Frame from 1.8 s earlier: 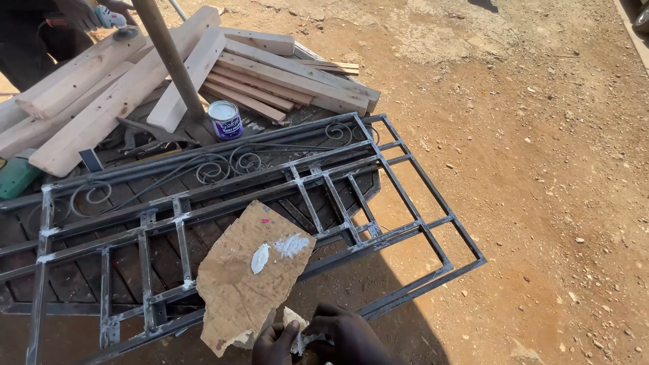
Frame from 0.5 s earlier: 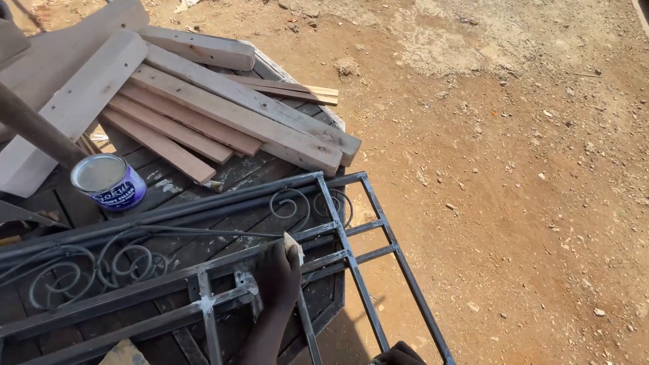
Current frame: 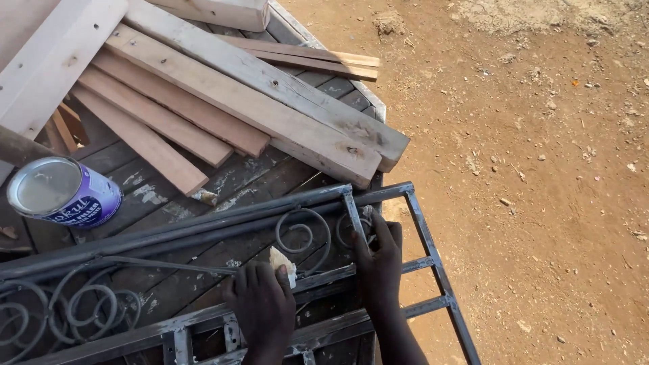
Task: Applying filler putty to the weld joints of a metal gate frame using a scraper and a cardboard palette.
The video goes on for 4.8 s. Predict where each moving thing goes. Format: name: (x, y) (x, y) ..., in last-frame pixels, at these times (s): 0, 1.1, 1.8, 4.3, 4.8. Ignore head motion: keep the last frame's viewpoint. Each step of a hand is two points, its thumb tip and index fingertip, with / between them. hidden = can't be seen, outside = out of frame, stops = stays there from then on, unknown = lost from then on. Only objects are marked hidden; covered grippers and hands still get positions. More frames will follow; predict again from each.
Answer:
pointed wooden putty scraper: (283, 266) (286, 268) (286, 267) outside outside
small gray putty applicator: (368, 214) (361, 196) (361, 193) outside outside
left hand: (280, 268)/(271, 275) (283, 270)/(272, 277) (283, 269)/(273, 276) outside outside
right hand: (356, 234)/(371, 211) (344, 218)/(366, 192) (346, 218)/(368, 192) outside outside

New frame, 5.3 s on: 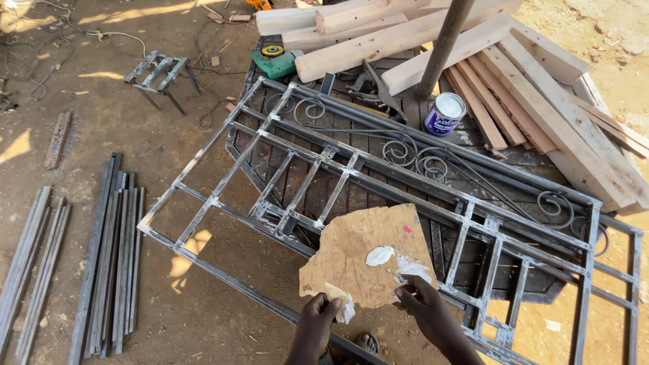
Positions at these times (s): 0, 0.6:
pointed wooden putty scraper: (341, 302) (347, 266)
small gray putty applicator: (400, 279) (445, 347)
left hand: (338, 300)/(324, 314) (309, 275)/(301, 293)
right hand: (399, 290)/(397, 280) (436, 358)/(440, 345)

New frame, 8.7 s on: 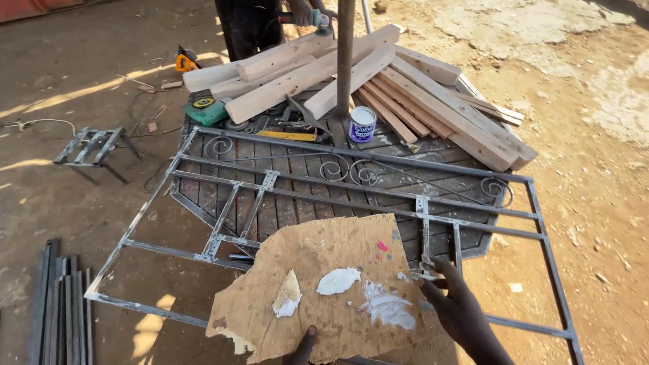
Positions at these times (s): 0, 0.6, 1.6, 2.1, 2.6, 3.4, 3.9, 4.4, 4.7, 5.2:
brown broken-edged palette board: hidden (388, 271) (365, 246) (341, 250) (329, 232) (317, 241) (324, 260) (329, 273) stops
pointed wooden putty scraper: (287, 294) (287, 294) (339, 250) (441, 241) (480, 264) (442, 258) (462, 246) (436, 261) (433, 271) (431, 275)
small gray putty applicator: (427, 264) (444, 244) hidden hidden hidden hidden hidden hidden hidden hidden
right hand: (419, 283)/(422, 261) (441, 261)/(440, 244) (351, 248)/(348, 227) (444, 239)/(443, 233) (484, 261)/(478, 261) (453, 253)/(452, 247) (465, 250)/(467, 251) (447, 261)/(445, 253) (445, 270)/(440, 257) (444, 276)/(439, 262)

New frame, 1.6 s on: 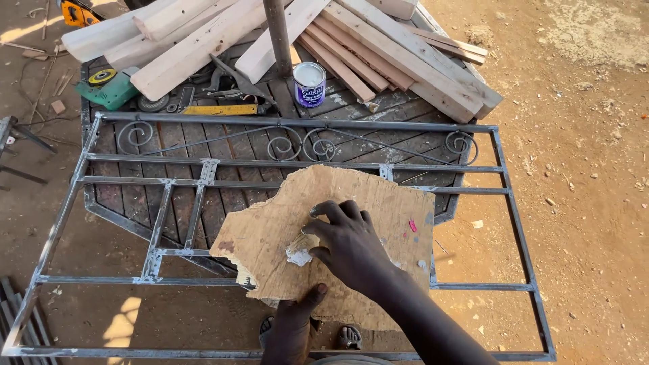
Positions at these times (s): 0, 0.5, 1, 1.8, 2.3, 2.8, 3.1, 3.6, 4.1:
brown broken-edged palette board: (330, 243) (304, 250) (284, 239) (271, 253) (287, 258) (298, 262) (296, 261) (297, 261) (305, 268)
pointed wooden putty scraper: (301, 249) (413, 230) (456, 248) (415, 245) (435, 228) (408, 248) (406, 258) (404, 261) (402, 263)
left hand: (324, 284)/(315, 266) (296, 289)/(286, 304) (246, 291)/(255, 269) (241, 298)/(248, 284) unknown
right hand: (313, 255)/(306, 231) (417, 237)/(415, 228) (461, 253)/(454, 251) (428, 248)/(426, 239) (440, 240)/(443, 240) (421, 256)/(418, 243) (420, 265)/(414, 248) (419, 269)/(412, 253) (415, 272)/(411, 260)

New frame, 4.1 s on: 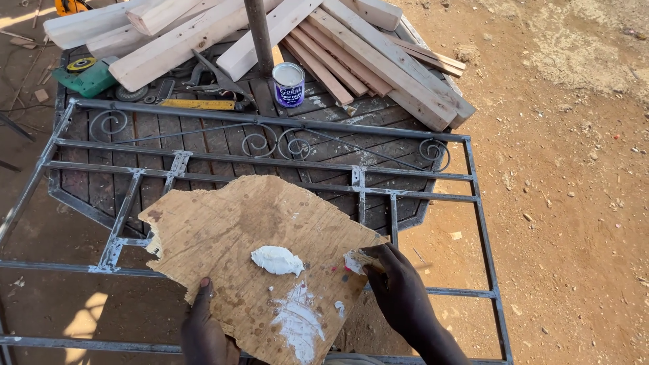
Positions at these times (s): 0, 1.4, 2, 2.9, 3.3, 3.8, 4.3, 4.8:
brown broken-edged palette board: (262, 262) (294, 262) (298, 265) (301, 279) (298, 282) (297, 283) (278, 280) (272, 274)
pointed wooden putty scraper: (360, 262) (337, 256) (331, 264) (336, 270) (322, 284) (322, 318) (328, 334) (354, 302)
left hand: (205, 279)/(214, 286) (252, 274)/(250, 286) (250, 278)/(245, 277) (261, 284)/(258, 278) (257, 294)/(254, 277) (252, 294)/(247, 278) (239, 300)/(241, 329) (217, 297)/(240, 278)
right hand: (368, 268)/(365, 257) (345, 256)/(347, 254) (337, 264)/(333, 258) (344, 269)/(343, 264) (326, 281)/(323, 283) (329, 315)/(327, 314) (340, 360)/(336, 351) (362, 313)/(362, 315)

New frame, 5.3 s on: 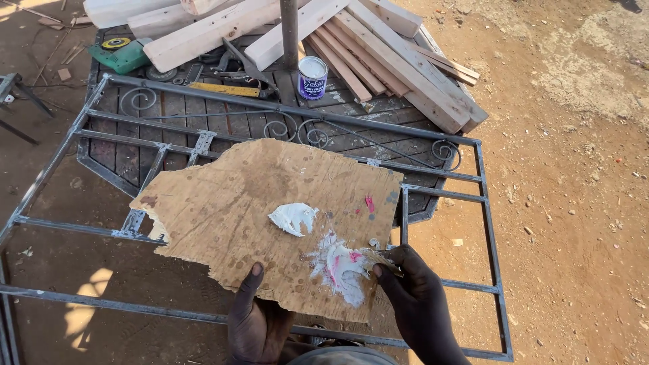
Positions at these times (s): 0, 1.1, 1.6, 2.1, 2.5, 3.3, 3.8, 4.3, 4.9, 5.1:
brown broken-edged palette board: (279, 225) (298, 229) (301, 217) (316, 221) (304, 215) (290, 227) (289, 234) (283, 235) (275, 228) (278, 228)
pointed wooden putty scraper: (373, 260) (359, 264) (323, 272) (341, 265) (354, 260) (355, 265) (355, 263) (323, 301) (311, 289) (321, 292)
left hand: (256, 264)/(272, 251) (273, 250)/(259, 264) (272, 245)/(278, 260) (283, 247)/(282, 266) (277, 246)/(279, 265) (267, 256)/(260, 261) (267, 264)/(264, 291) (260, 261)/(259, 265) (254, 250)/(245, 259) (255, 252)/(249, 261)
right hand: (377, 268)/(379, 274) (363, 271)/(354, 264) (339, 282)/(326, 273) unknown

